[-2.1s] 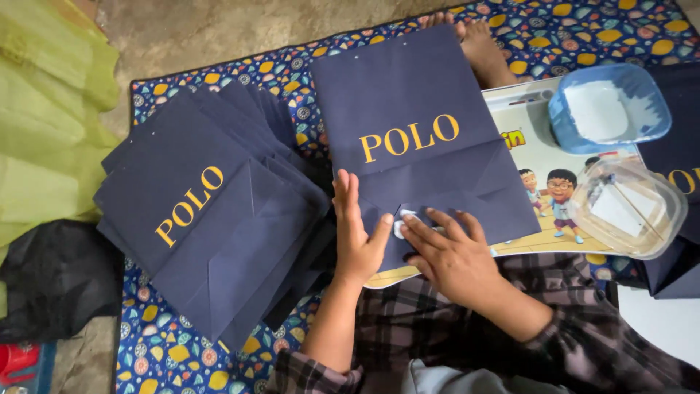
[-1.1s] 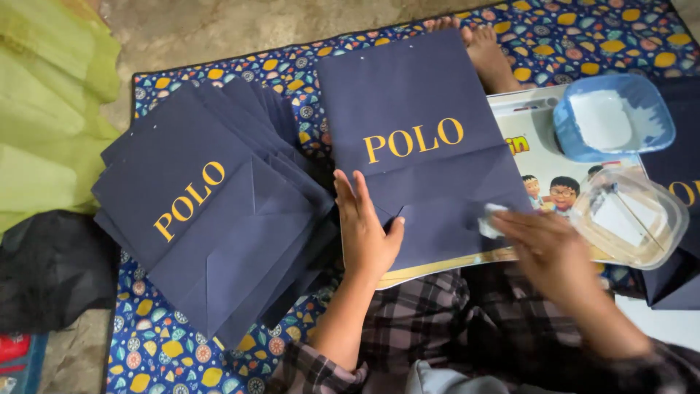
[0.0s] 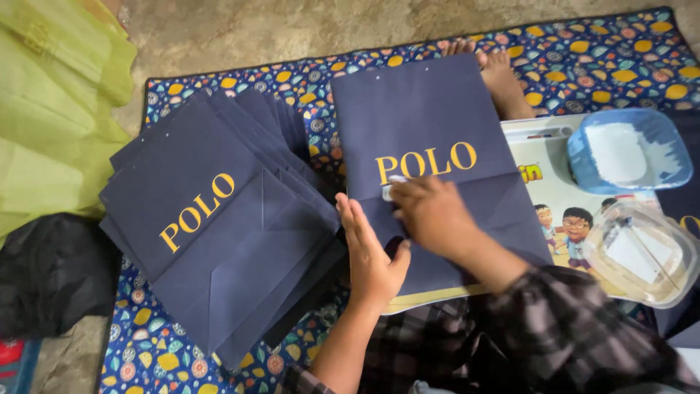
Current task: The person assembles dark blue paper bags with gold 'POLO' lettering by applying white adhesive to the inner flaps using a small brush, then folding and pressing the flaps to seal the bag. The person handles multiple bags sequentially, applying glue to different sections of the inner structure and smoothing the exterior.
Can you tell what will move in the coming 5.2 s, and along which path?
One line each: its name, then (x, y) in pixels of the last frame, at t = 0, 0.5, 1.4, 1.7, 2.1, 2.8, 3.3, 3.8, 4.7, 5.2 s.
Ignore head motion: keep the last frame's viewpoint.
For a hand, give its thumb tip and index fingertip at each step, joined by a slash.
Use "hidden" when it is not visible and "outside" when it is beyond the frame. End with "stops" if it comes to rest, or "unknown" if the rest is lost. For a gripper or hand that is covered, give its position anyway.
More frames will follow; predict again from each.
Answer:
small white wiping cloth: (393, 188) (476, 142) (386, 145) (363, 175) (427, 218) (378, 293) (499, 243) (485, 245) (505, 182) (406, 208)
left hand: (404, 242)/(351, 201) (403, 239)/(366, 197) (405, 246)/(354, 191) (404, 244)/(354, 189) (403, 244)/(351, 190) (381, 229)/(351, 189) (378, 229)/(370, 198) (410, 247)/(388, 202) (411, 248)/(379, 194) (403, 250)/(331, 193)
right hand: (398, 215)/(394, 200) (473, 166)/(473, 145) (410, 157)/(385, 151) (390, 181)/(369, 177) (449, 227)/(428, 215) (402, 311)/(381, 298) (502, 276)/(498, 246) (492, 283)/(483, 251) (500, 211)/(500, 187) (412, 240)/(408, 211)

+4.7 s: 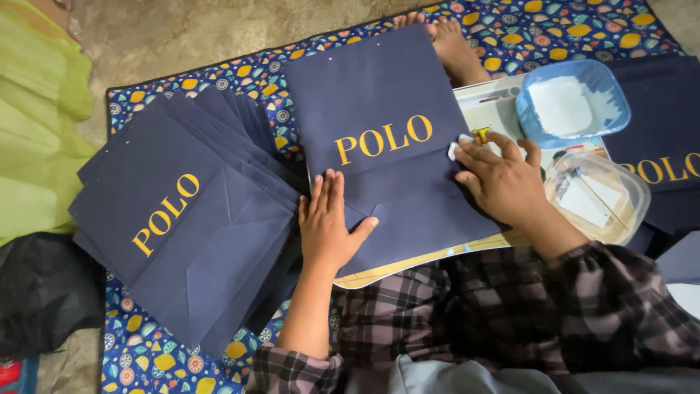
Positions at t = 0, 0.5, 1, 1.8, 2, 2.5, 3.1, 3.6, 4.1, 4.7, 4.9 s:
navy POLO paper bag with sealed base: (392, 148) (383, 146) (379, 150) (386, 153) (387, 154) (386, 152) (387, 154) (386, 152) (383, 154) (356, 172) (285, 161)
small white wiping cloth: (459, 148) (365, 184) (351, 190) (431, 194) (455, 208) (432, 230) (385, 215) (446, 195) (473, 187) (505, 178) (505, 178)
left hand: (375, 223)/(338, 174) (368, 226)/(288, 179) (367, 223)/(290, 175) (369, 225)/(301, 171) (368, 225)/(302, 173) (369, 223)/(308, 170) (369, 223)/(315, 171) (368, 223)/(312, 171) (346, 224)/(308, 192) (315, 237)/(302, 196) (263, 273)/(249, 244)
right hand: (456, 176)/(456, 153) (374, 215)/(369, 187) (358, 213)/(357, 193) (435, 221)/(431, 194) (462, 236)/(457, 207) (434, 268)/(433, 237) (382, 260)/(384, 217) (445, 229)/(446, 198) (482, 203)/(508, 159) (449, 263)/(450, 222) (416, 256)/(409, 220)

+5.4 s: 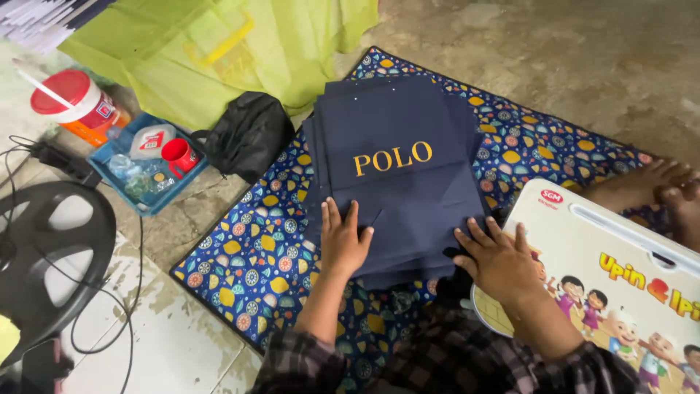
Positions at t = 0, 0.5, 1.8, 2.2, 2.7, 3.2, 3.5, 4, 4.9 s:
navy POLO paper bag with sealed base: (396, 172) (409, 185) stops
navy POLO paper bag with open base flaps: outside outside outside outside outside (652, 242) (610, 263) (627, 264) (663, 299)
left hand: (371, 230)/(355, 203) (428, 265)/(424, 229) outside outside outside (494, 278)/(494, 234) (494, 280)/(504, 236) (531, 299)/(543, 246) (544, 294)/(555, 258)
right hand: (454, 259)/(456, 233) (541, 360)/(538, 328) outside outside outside outside (664, 373)/(696, 356) outside outside

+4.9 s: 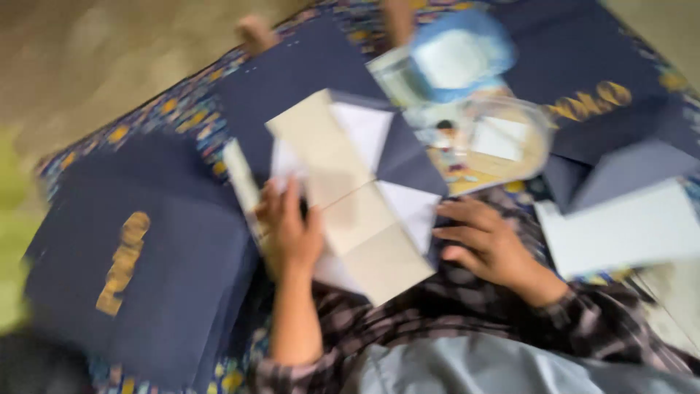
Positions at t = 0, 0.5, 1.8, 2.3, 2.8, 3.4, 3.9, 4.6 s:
navy POLO paper bag with open base flaps: (323, 159) (330, 142) (316, 139) (295, 170) (296, 186) (322, 168) (321, 169) (331, 173)
rectangular cardboard insert: (623, 228) (640, 215) (622, 221) hidden hidden (408, 198) (387, 207) (391, 206)
left hand: (315, 209)/(293, 177) (337, 208)/(299, 170) (317, 209)/(296, 176) (259, 230)/(236, 199) (266, 248)/(231, 213) (234, 257)/(219, 215) (228, 264)/(213, 222) (280, 224)/(242, 198)
right hand: (446, 257)/(436, 233) (554, 232)/(570, 222) (541, 240)/(545, 224) unknown

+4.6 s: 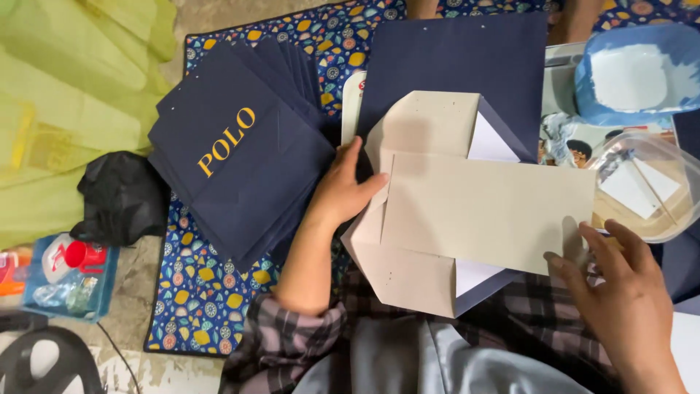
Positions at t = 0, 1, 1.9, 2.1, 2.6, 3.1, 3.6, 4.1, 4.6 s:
rectangular cardboard insert: (487, 211) (452, 207) (445, 203) (448, 201) (456, 205) stops
left hand: (381, 177)/(356, 140) (328, 176)/(341, 161) (350, 169)/(360, 149) (353, 168)/(352, 158) (362, 174)/(369, 155) (361, 180)/(367, 154) stops
right hand: (557, 263)/(585, 229) (532, 241)/(556, 187) (522, 226)/(546, 178) (522, 225)/(543, 175) (527, 230)/(548, 179) stops

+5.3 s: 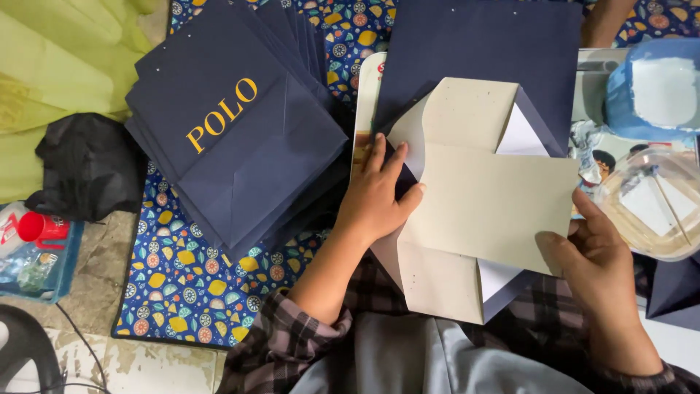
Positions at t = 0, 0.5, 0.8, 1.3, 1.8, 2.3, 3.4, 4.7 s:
navy POLO paper bag with open base flaps: (476, 144) (474, 142) (471, 142) (468, 148) (464, 146) (464, 144) (460, 125) (458, 123)
rectangular cardboard insert: (479, 206) (475, 204) (474, 205) (473, 201) (466, 200) (464, 202) (462, 179) (452, 182)
thin glue brush: (670, 208) (670, 208) (670, 208) (670, 208) (670, 208) (670, 208) (670, 208) outside
left hand: (420, 186)/(404, 143) (430, 195)/(413, 148) (453, 211)/(447, 160) (452, 213)/(444, 163) (462, 220)/(454, 165) (458, 231)/(452, 168) (455, 185)/(434, 138) (432, 183)/(415, 131)
right hand: (547, 234)/(570, 186) (541, 231)/(569, 188) (542, 232)/(568, 187) (498, 239)/(485, 223) (521, 273)/(538, 230) (567, 261)/(592, 229) (485, 164)/(497, 126) outside

